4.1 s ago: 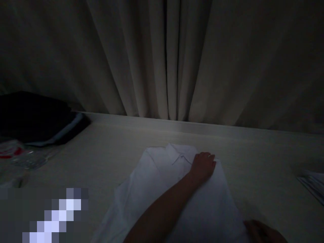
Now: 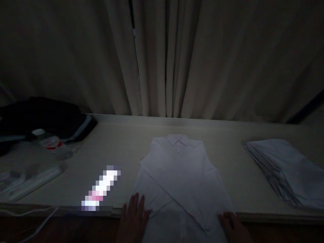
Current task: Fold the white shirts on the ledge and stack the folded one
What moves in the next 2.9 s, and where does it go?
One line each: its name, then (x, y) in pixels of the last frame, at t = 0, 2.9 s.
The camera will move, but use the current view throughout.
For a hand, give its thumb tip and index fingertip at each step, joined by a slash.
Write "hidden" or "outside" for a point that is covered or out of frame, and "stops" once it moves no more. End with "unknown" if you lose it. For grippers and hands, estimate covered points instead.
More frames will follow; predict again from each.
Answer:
white collared button-up shirt: (181, 192) (182, 216)
left hand: (146, 214)/(144, 199) outside
right hand: (223, 214)/(222, 218) outside

